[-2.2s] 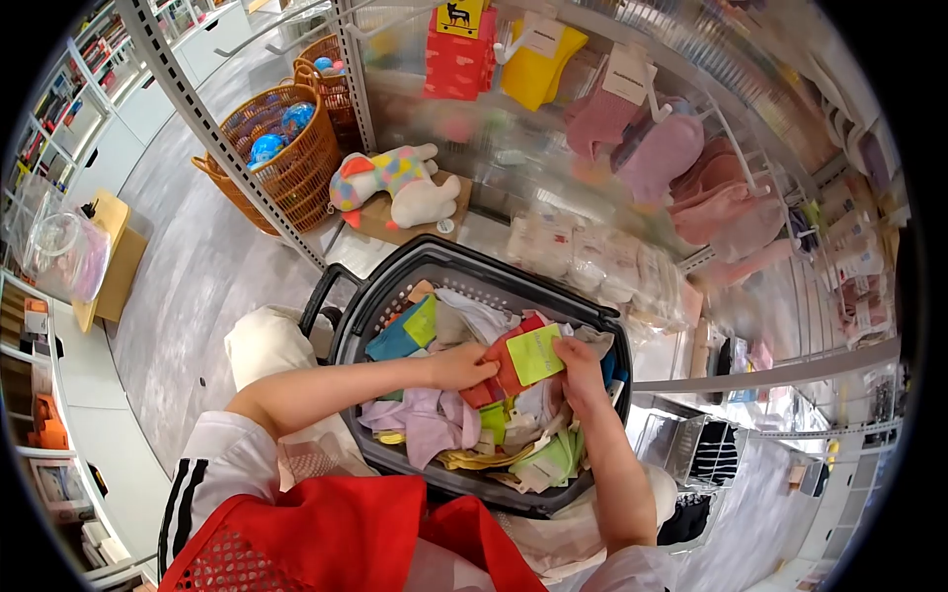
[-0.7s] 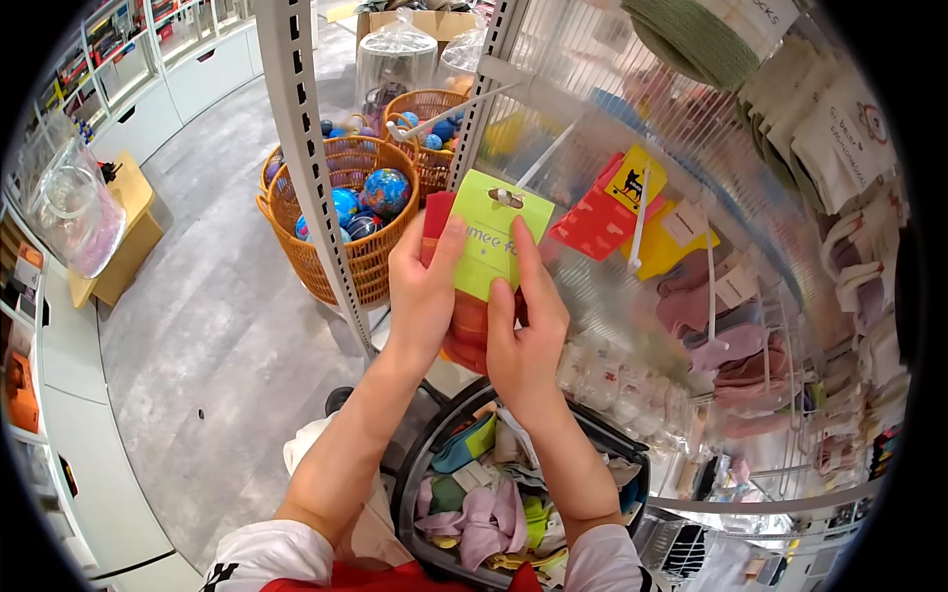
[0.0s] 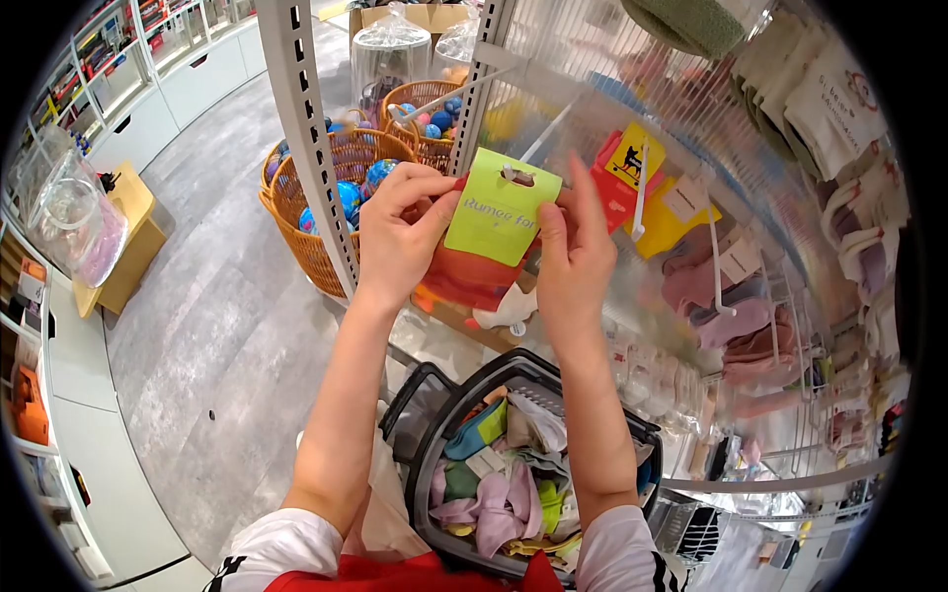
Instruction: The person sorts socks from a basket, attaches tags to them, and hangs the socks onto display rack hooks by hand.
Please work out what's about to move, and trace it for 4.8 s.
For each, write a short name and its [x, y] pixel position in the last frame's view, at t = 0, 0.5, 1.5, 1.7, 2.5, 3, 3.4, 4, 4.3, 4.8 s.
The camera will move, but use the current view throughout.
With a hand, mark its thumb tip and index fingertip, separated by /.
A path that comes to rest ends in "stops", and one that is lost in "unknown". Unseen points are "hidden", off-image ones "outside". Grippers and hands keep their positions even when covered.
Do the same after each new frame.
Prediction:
red socks with green card tag: [486, 234] [493, 229] [501, 222] [507, 219] [519, 177] [535, 134] [558, 154] stops
left hand: [455, 196]/[454, 183] [464, 188]/[465, 173] [479, 201]/[471, 164] [492, 208]/[474, 164] [487, 223]/[466, 177] [485, 221]/[470, 177] [491, 228]/[479, 191] [516, 468]/[533, 452] [498, 506]/[520, 486] [500, 510]/[516, 499]
right hand: [549, 207]/[564, 165] [543, 217]/[542, 207] [521, 224]/[560, 181] [533, 215]/[571, 179] [532, 188]/[566, 138] [549, 139]/[589, 106] [507, 340]/[537, 281] [584, 530]/[611, 497] [579, 517]/[591, 496] [566, 503]/[575, 491]

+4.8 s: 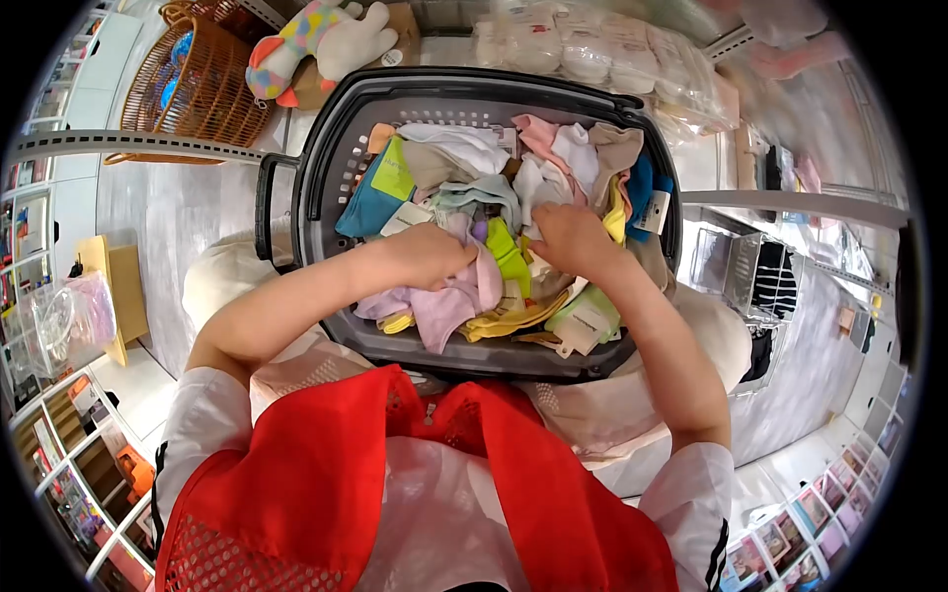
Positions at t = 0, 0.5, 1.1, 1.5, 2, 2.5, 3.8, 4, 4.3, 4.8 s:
neon green socks with white tag: [508, 256] [501, 266] [501, 237] [491, 215] [476, 191] [494, 177] [504, 189] [482, 221] [488, 221] [492, 235]
lilac socks with small hook: [456, 289] [456, 224] [456, 201] [451, 170] stops
lilac socks: [391, 303] [386, 245] [400, 208] [406, 179] stops
left hand: [437, 281]/[456, 259] [444, 168]/[456, 153] [407, 215]/[404, 202] [464, 223]/[465, 180] [449, 164]/[459, 158] [464, 142]/[498, 155] [508, 228]/[509, 161] [483, 191]/[491, 173] [495, 189]/[506, 179] [504, 203]/[505, 199]
right hand: [536, 245]/[543, 224] [519, 236]/[529, 235] [522, 215]/[522, 201] [524, 175]/[516, 171] [521, 193]/[514, 143] [536, 160]/[525, 160] [510, 190]/[499, 186] [518, 199]/[509, 182] [523, 169]/[513, 172] [529, 173]/[530, 168]

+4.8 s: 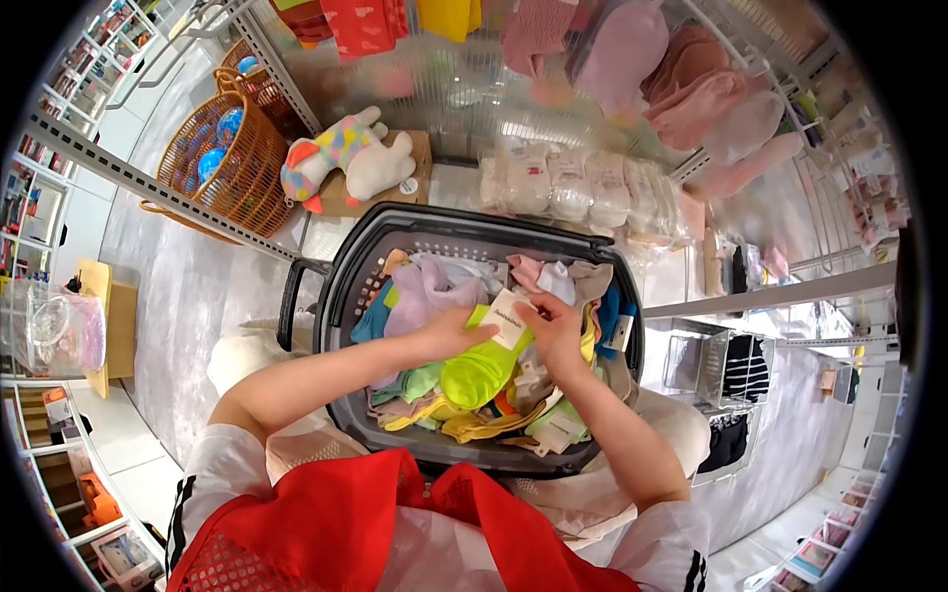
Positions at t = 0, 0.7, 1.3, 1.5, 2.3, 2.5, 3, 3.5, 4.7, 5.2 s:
neon green socks with white tag: [486, 355] [523, 309] [158, 181] [148, 171] [132, 165] [128, 166] [140, 161] [145, 155] [258, 35] [261, 31]
left hand: [497, 331]/[498, 326] [495, 333]/[490, 312] [128, 213]/[146, 184] [114, 212]/[131, 183] [107, 218]/[127, 179] [105, 218]/[117, 192] [83, 167]/[85, 139] [88, 158]/[93, 128] [204, 153]/[190, 126] [271, 168]/[266, 136]
right hand: [518, 307]/[519, 302] [537, 306]/[534, 294] [125, 161]/[138, 143] [116, 138]/[134, 135] [98, 139]/[116, 135] [97, 138]/[114, 136] [109, 139]/[130, 137] [112, 140]/[133, 134] [247, 12]/[259, 15] [296, 127]/[312, 121]

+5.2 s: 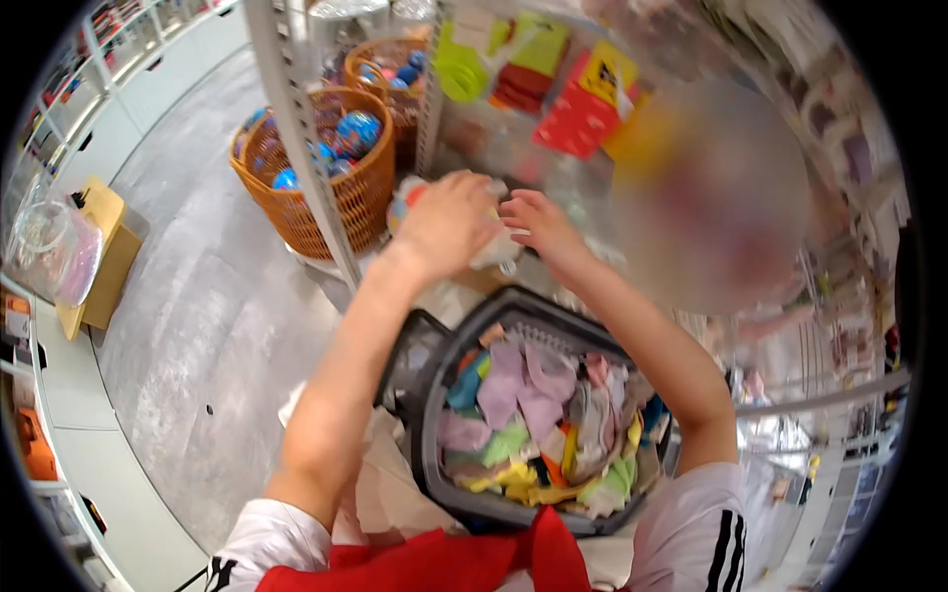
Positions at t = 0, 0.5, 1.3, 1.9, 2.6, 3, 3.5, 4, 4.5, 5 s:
lilac socks with small hook: [545, 388] [545, 398] [560, 385] [568, 368] [569, 400] [576, 391] [575, 353] [598, 356] [600, 381] [574, 411]
left hand: [491, 225]/[493, 190] [542, 404]/[554, 389] [590, 371]/[596, 366] [603, 369]/[607, 356] [600, 405]/[599, 397] [605, 367]/[616, 387] [593, 341]/[598, 344] [606, 368]/[604, 372] [613, 403]/[627, 355] [612, 393]/[611, 389]
right hand: [518, 196]/[513, 192] [651, 415]/[638, 410] [613, 391]/[611, 375] [657, 375]/[652, 372] [611, 402]/[611, 390] [615, 432]/[623, 426] [614, 426]/[618, 419] [672, 376]/[679, 375] [640, 404]/[639, 400] [655, 384]/[646, 370]

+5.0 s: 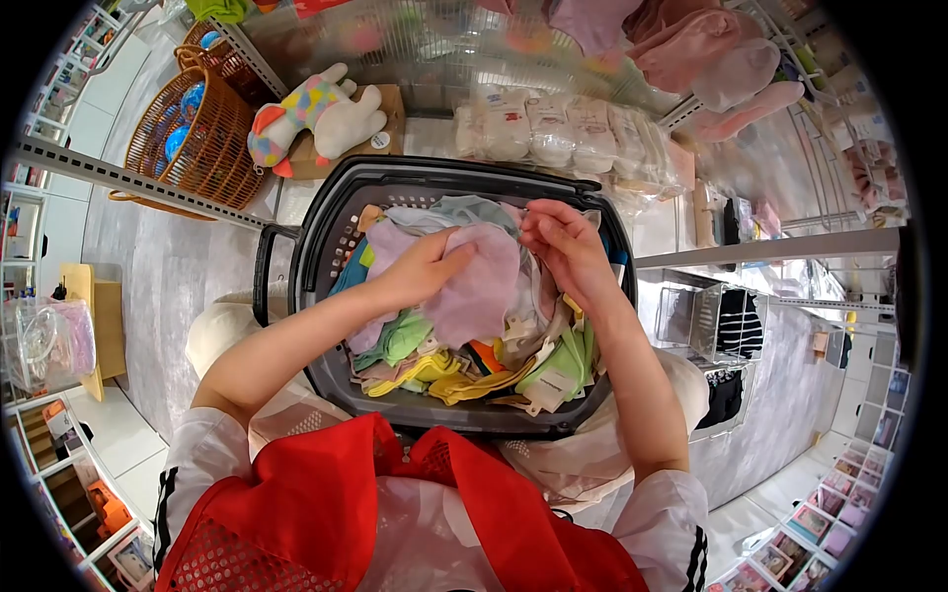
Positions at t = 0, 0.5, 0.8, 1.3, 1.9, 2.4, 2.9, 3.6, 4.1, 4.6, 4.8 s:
lilac socks with small hook: [476, 281] [464, 256] [452, 251] [443, 241] [474, 265] [471, 287] [472, 280] [479, 304] [499, 285] [488, 294] [487, 288]
left hand: [476, 250]/[488, 245] [434, 199]/[467, 210] [418, 188]/[450, 190] [406, 180]/[431, 179] [479, 288]/[482, 244] [469, 274]/[479, 231] [478, 259]/[477, 230] [482, 272]/[487, 265] [489, 301]/[496, 257] [490, 273]/[504, 258] [483, 268]/[493, 271]
right hand: [544, 224]/[529, 208] [474, 295]/[468, 283] [467, 290]/[458, 288] [474, 289]/[468, 283] [472, 294]/[483, 266] [486, 271]/[491, 253] [493, 260]/[490, 246] [511, 252]/[506, 248] [515, 246]/[517, 248] [544, 223]/[529, 219] [541, 230]/[525, 225]

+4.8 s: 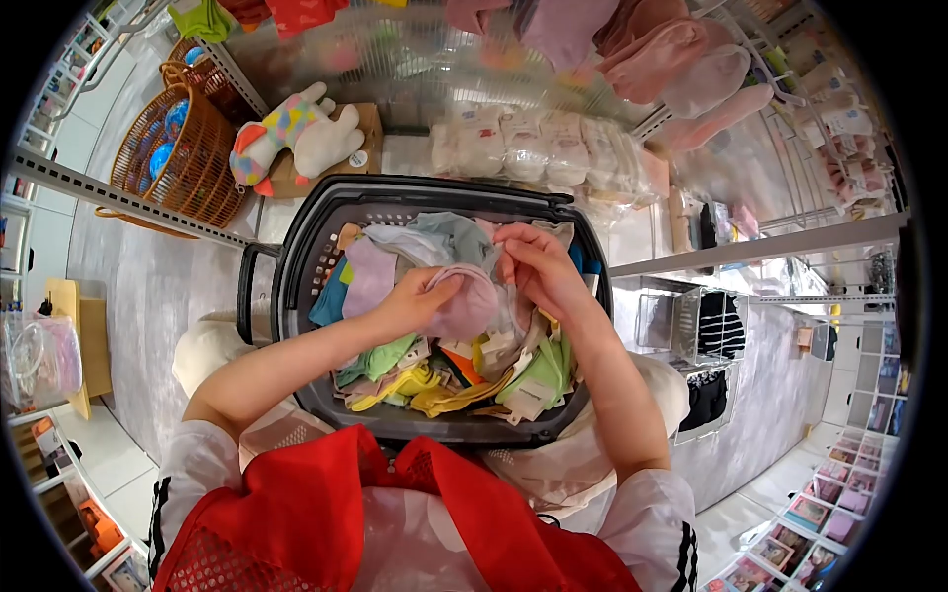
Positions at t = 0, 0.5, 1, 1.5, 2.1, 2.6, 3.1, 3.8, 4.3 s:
lilac socks with small hook: [462, 302] [466, 303] [465, 308] [462, 304] [466, 300] [488, 284] [487, 296] [549, 181] [604, 40]
left hand: [458, 283]/[469, 285] [461, 303]/[471, 283] [471, 312]/[469, 297] [460, 292]/[448, 291] [456, 288]/[453, 292] [454, 316]/[466, 299] [446, 332]/[473, 316] [449, 291]/[472, 294] [420, 322]/[434, 310]
right hand: [512, 244]/[497, 240] [500, 259]/[490, 259] [489, 256]/[495, 266] [469, 272]/[468, 275] [476, 266]/[468, 274] [534, 223]/[524, 232] [526, 229]/[517, 235] [635, 96]/[613, 92] outside

